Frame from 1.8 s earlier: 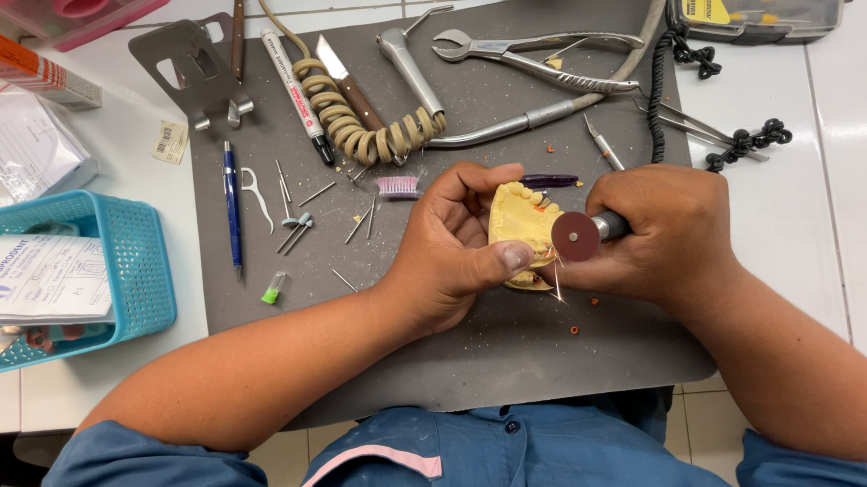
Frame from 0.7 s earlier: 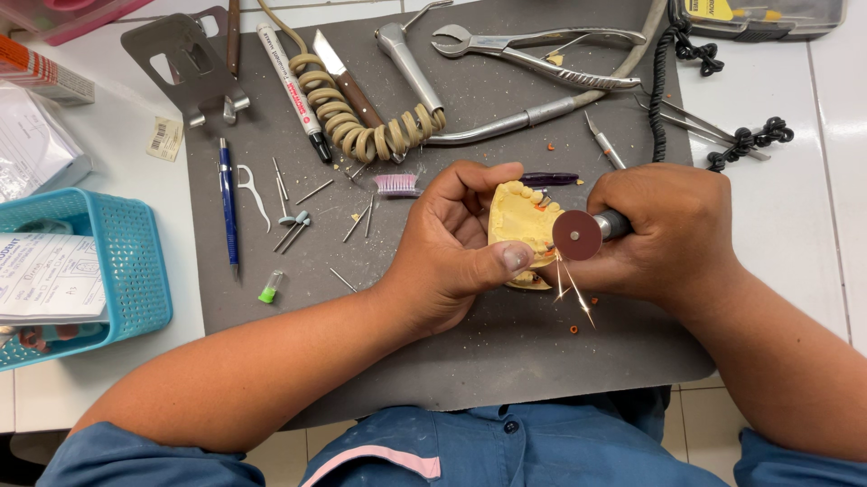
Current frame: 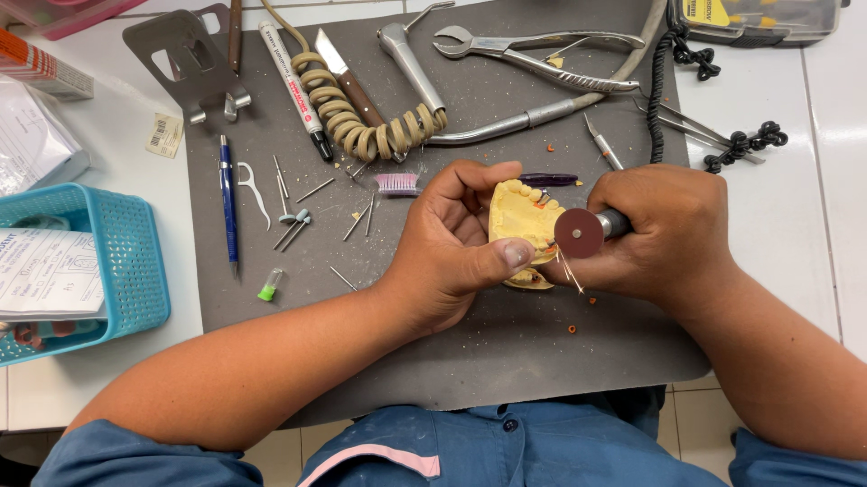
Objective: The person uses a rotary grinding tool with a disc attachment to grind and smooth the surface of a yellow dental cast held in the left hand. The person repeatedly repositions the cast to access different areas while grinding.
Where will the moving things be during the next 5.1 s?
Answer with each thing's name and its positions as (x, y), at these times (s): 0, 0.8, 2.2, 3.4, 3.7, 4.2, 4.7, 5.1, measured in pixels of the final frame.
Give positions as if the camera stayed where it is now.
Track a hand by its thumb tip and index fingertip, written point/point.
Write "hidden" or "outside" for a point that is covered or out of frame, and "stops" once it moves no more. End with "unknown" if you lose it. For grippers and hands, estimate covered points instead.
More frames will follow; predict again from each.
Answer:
yellow dental cast with metal posts: (523, 222) (527, 222) (527, 223) (526, 211) (508, 199) (515, 224) (534, 256) (540, 264)
rotary grinding tool with red-brown disc: (593, 229) (599, 228) (599, 228) (601, 212) (620, 217) (600, 237) (596, 255) (597, 263)
left hand: (522, 248)/(512, 177) (521, 246)/(516, 179) (523, 247)/(518, 179) (505, 210)/(511, 170) (462, 170)/(509, 161) (462, 192)/(523, 198) (507, 242)/(549, 229) (512, 255)/(546, 222)
right hand: (533, 248)/(606, 226) (539, 246)/(604, 225) (536, 245)/(605, 225) (537, 239)/(601, 218) (536, 248)/(617, 219) (524, 262)/(598, 228) (527, 307)/(607, 241) (533, 321)/(607, 252)

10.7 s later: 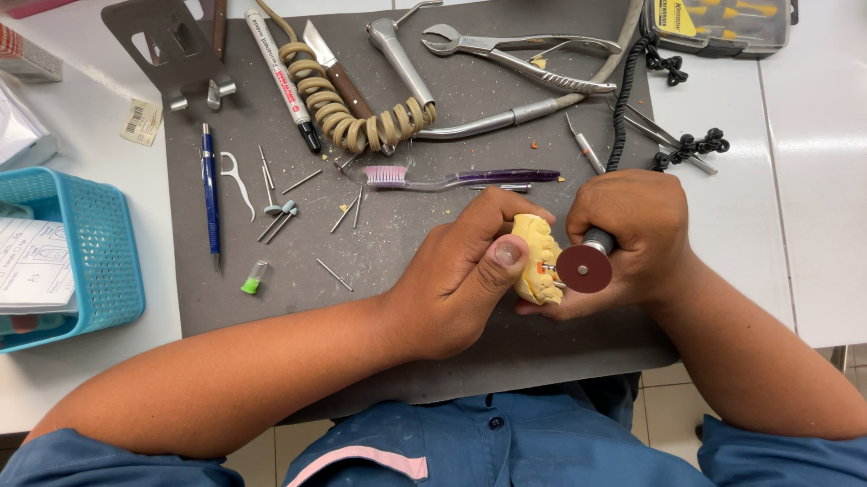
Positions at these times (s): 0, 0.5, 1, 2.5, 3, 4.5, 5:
yellow dental cast with metal posts: (538, 260) (537, 260) (536, 262) (520, 224) (514, 226) stops
rotary grinding tool with red-brown disc: (592, 254) (589, 255) (586, 255) (591, 227) (585, 230) (574, 232) (574, 232)
left hand: (516, 239)/(542, 223) (514, 238)/(543, 224) (517, 241)/(545, 227) (528, 272)/(509, 174) (513, 265)/(496, 183) (516, 273)/(499, 185) (519, 273)/(502, 185)
right hand: (519, 294)/(590, 245) (518, 297)/(588, 245) (518, 300)/(585, 243) (525, 258)/(589, 229) stops

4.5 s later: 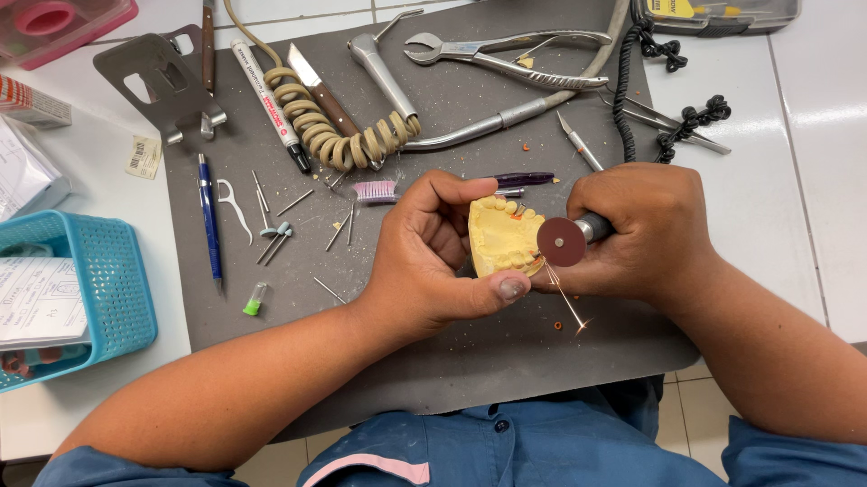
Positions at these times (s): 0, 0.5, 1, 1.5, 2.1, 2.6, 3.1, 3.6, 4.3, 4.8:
rotary grinding tool with red-brown disc: (576, 234) (576, 233) (578, 231) (579, 230) (581, 231) (579, 230) (582, 229) (589, 234) (582, 251) (581, 248)
left hand: (512, 282)/(491, 192) (515, 282)/(494, 192) (516, 278)/(493, 193) (513, 276)/(490, 192) (514, 276)/(490, 192) (514, 273)/(493, 192) (511, 266)/(493, 189) (503, 259)/(506, 204) (515, 291)/(498, 203) (514, 289)/(499, 197)

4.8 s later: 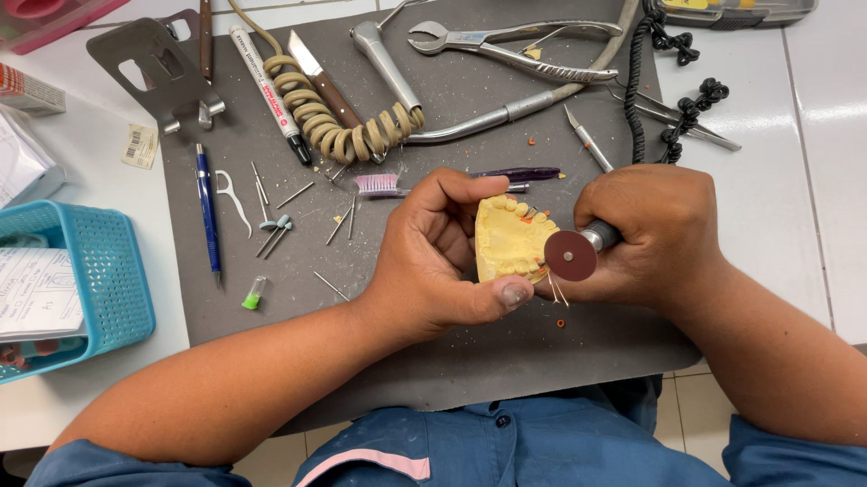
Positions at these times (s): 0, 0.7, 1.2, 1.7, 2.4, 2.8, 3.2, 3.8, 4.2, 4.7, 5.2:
rotary grinding tool with red-brown disc: (585, 245) (586, 243) (588, 245) (604, 246) (584, 246) (583, 245) (579, 243) (580, 242) (577, 241) (591, 235) (594, 234)
left hand: (517, 286)/(503, 192) (519, 286)/(504, 190) (518, 278)/(507, 190) (505, 251)/(519, 205) (515, 282)/(497, 198) (517, 282)/(497, 189) (516, 281)/(499, 191) (514, 281)/(497, 191) (515, 277)/(494, 189) (494, 247)/(489, 201) (495, 256)/(508, 171)
right hand: (530, 264)/(595, 235) (526, 267)/(595, 235) (524, 265)/(594, 235) (530, 297)/(602, 239) (535, 259)/(597, 236) (534, 260)/(596, 237) (534, 264)/(594, 235) (535, 257)/(596, 238) (535, 256)/(595, 237) (528, 269)/(596, 234) (532, 262)/(596, 233)

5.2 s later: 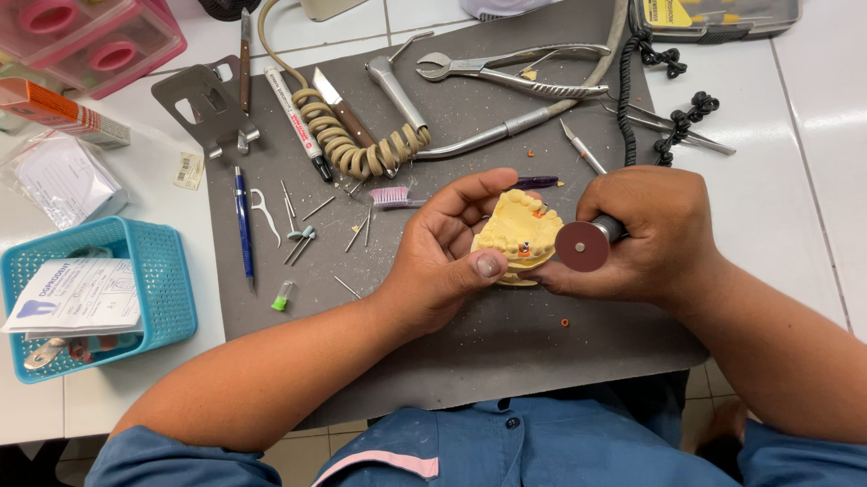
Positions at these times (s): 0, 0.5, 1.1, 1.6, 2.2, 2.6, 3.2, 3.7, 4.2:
yellow dental cast with metal posts: (519, 230) (521, 239) (510, 212) (485, 208) (489, 209) (509, 218) (519, 225) (532, 249) (532, 256)
rotary grinding tool with red-brown disc: (593, 237) (600, 260) (593, 248) (561, 227) (567, 223) (591, 216) (594, 201) (594, 241) (591, 253)
left hand: (496, 257)/(510, 182) (494, 281)/(509, 184) (478, 212)/(497, 193) (431, 173)/(495, 178) (485, 245)/(503, 158) (489, 246)/(527, 149) (512, 264)/(500, 187) (509, 285)/(519, 209) (510, 290)/(520, 220)
right hand: (536, 265)/(596, 236) (535, 267)/(598, 246) (524, 273)/(598, 239) (508, 252)/(568, 224) (513, 247)/(572, 220) (532, 247)/(588, 219) (544, 275)/(598, 204) (543, 306)/(603, 229) (544, 316)/(601, 241)

